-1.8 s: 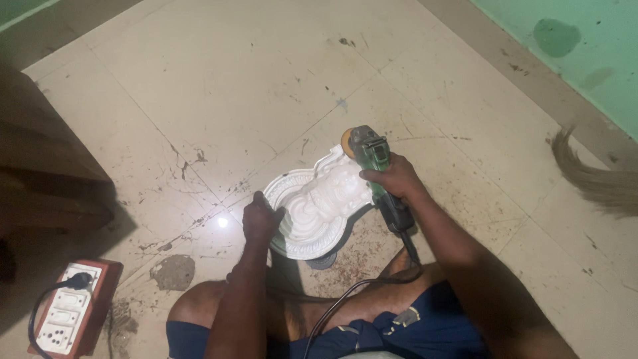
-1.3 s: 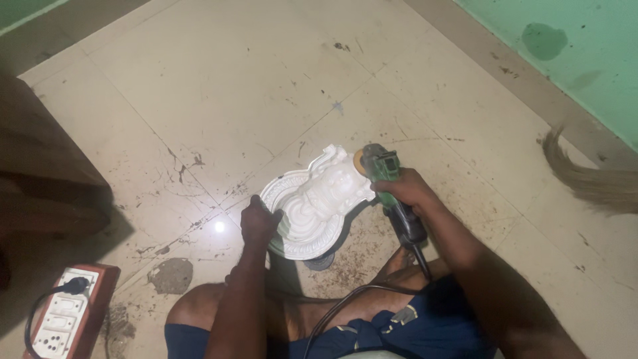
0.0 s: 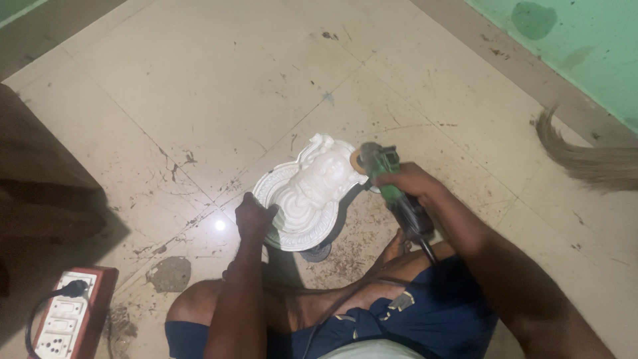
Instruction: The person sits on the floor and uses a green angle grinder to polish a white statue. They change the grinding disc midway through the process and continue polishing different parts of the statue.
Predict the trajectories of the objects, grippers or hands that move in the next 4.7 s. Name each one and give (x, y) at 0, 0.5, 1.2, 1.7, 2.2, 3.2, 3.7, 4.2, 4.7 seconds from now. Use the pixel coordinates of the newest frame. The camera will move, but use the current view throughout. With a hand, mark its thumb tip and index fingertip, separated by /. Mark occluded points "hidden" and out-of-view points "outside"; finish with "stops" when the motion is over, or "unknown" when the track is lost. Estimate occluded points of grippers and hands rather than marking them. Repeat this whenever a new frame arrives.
white statue head with round halo: (307, 195) (311, 197) (312, 191) (311, 179) (308, 187) (273, 186) (278, 201) (275, 201) (272, 178)
green angle grinder: (393, 184) (414, 208) (416, 213) (409, 219) (452, 225) (495, 231) (478, 238) (464, 246) (445, 228)
left hand: (277, 209)/(256, 203) (278, 207)/(257, 202) (278, 203)/(257, 197) (273, 188)/(266, 190) (298, 158)/(294, 168) (339, 204)/(335, 191) (307, 221)/(304, 212) (238, 249)/(251, 224) (251, 215)/(252, 206)
right hand: (376, 181)/(379, 183) (397, 200)/(399, 204) (403, 203)/(404, 212) (401, 224)/(400, 218) (445, 229)/(434, 224) (494, 237)/(475, 234) (478, 239)/(457, 226) (464, 245)/(445, 244) (442, 235)/(430, 235)

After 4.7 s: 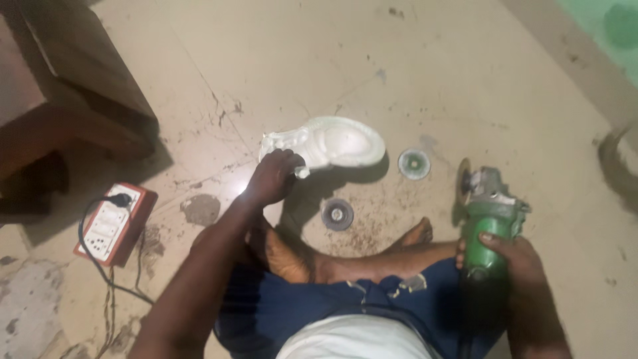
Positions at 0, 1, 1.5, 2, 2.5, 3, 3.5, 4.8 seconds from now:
white statue head with round halo: (324, 145) (308, 166) (316, 168) (317, 168) (310, 163) (293, 162) (288, 161) (295, 165)
green angle grinder: (488, 231) (390, 213) (394, 214) (393, 209) (412, 220) (399, 213) (378, 199) (385, 202)
left hand: (297, 175)/(300, 166) (302, 152)/(286, 142) (309, 152)/(303, 148) (311, 152)/(305, 147) (305, 152)/(284, 139) (277, 141)/(251, 132) (281, 139)/(256, 126) (301, 147)/(274, 128)
right hand: (484, 236)/(470, 235) (381, 225)/(379, 216) (382, 223)/(380, 213) (379, 222)/(380, 206) (404, 226)/(398, 225) (392, 224)/(388, 215) (370, 216)/(364, 197) (377, 223)/(373, 202)

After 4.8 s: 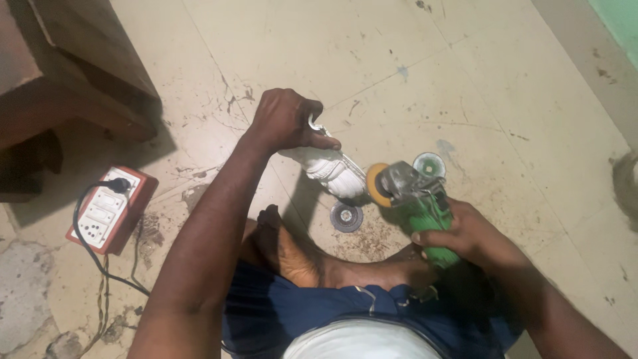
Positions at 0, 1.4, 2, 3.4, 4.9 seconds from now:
green angle grinder: (427, 217) (416, 207) (441, 232) (422, 221) (430, 220)
left hand: (335, 150)/(305, 125) (347, 160)/(324, 131) (297, 106)/(286, 110) (306, 105)/(296, 106) (322, 113)/(312, 113)
right hand: (419, 241)/(411, 215) (405, 230)/(407, 198) (435, 255)/(427, 232) (412, 239)/(407, 217) (417, 241)/(413, 219)

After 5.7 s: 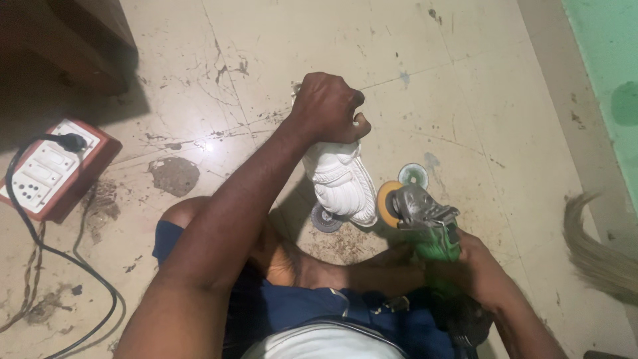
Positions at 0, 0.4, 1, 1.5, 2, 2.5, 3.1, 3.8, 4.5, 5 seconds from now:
white statue head with round halo: (337, 175) (340, 176) (342, 179) (343, 186) (314, 155) (299, 154) (301, 154) (307, 157) (292, 141) (282, 143)
green angle grinder: (435, 247) (435, 244) (433, 245) (428, 238) (418, 253) (399, 233) (401, 228) (405, 234) (402, 236) (394, 224)
left hand: (357, 118)/(345, 113) (360, 120)/(347, 118) (368, 129)/(356, 128) (372, 136)/(360, 133) (303, 90)/(290, 89) (279, 86)/(266, 84) (296, 88)/(284, 86) (304, 89)/(293, 87) (257, 76)/(246, 80) (240, 76)/(233, 87)
right hand: (427, 267)/(420, 243) (425, 267)/(419, 243) (423, 264)/(417, 243) (417, 258)/(410, 238) (412, 269)/(399, 241) (393, 247)/(387, 236) (396, 249)/(385, 225) (398, 253)/(390, 226) (400, 247)/(391, 240) (391, 229)/(379, 206)

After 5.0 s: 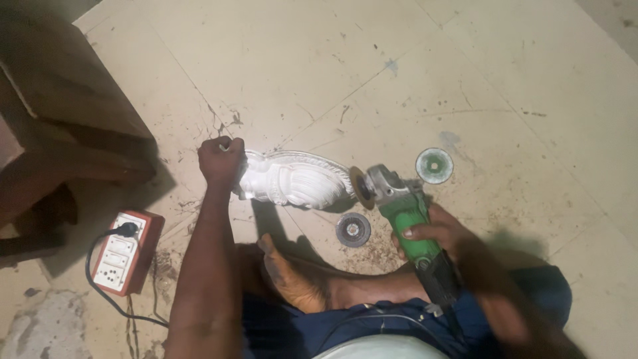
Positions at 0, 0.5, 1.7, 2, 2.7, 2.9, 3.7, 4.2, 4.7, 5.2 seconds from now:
white statue head with round halo: (294, 179) (291, 182) (287, 182) (294, 179) (308, 178) (310, 181) (319, 191) (327, 191) (319, 198) (320, 190)
green angle grinder: (412, 225) (413, 222) (399, 204) (423, 230) (445, 227) (448, 229) (446, 236) (451, 235) (461, 238) (463, 239)
left hand: (235, 142)/(236, 152) (235, 144)/(237, 154) (236, 143)/(234, 151) (239, 143)/(236, 149) (253, 165)/(257, 180) (264, 173)/(258, 185) (309, 137)/(314, 123) (349, 191)/(341, 133) (335, 173)/(319, 132) (311, 146)/(308, 145)
right hand: (406, 234)/(394, 211) (412, 232)/(407, 216) (396, 225)/(386, 205) (421, 239)/(421, 227) (445, 230)/(424, 210) (445, 230)/(424, 211) (446, 237)/(424, 215) (447, 237)/(428, 213) (457, 240)/(436, 217) (459, 243)/(438, 217)

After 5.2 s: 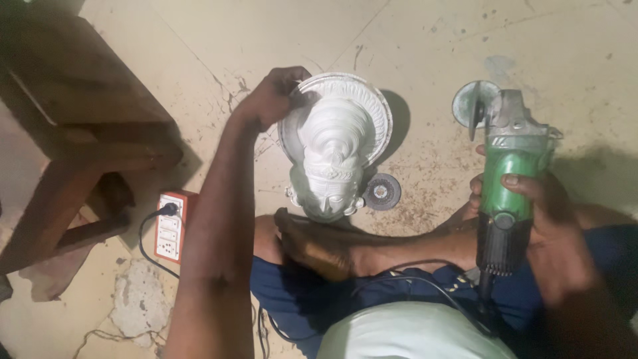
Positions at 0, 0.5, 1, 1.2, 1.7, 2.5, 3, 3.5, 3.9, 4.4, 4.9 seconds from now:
white statue head with round halo: (334, 143) (314, 151) (304, 171) (303, 174) (297, 169) (296, 169) (298, 172) (296, 169) (307, 178) (312, 180) (313, 182)
green angle grinder: (510, 179) (467, 178) (434, 192) (441, 190) (438, 195) (405, 186) (410, 192) (405, 209) (389, 203) (395, 208) (351, 182)
left hand: (314, 95)/(312, 94) (295, 122)/(289, 117) (299, 146)/(294, 138) (298, 152)/(294, 145) (273, 131)/(267, 138) (253, 119)/(245, 141) (257, 122)/(254, 137) (227, 122)/(241, 137) (233, 141)/(253, 139) (239, 143)/(259, 147) (240, 144)/(261, 143)
right hand: (502, 185)/(480, 155) (458, 195)/(448, 176) (428, 218)/(410, 189) (433, 216)/(424, 184) (432, 213)/(425, 187) (399, 204)/(385, 180) (403, 206)/(390, 183) (396, 219)/(392, 197) (382, 216)/(375, 194) (390, 219)/(390, 202) (346, 198)/(339, 185)

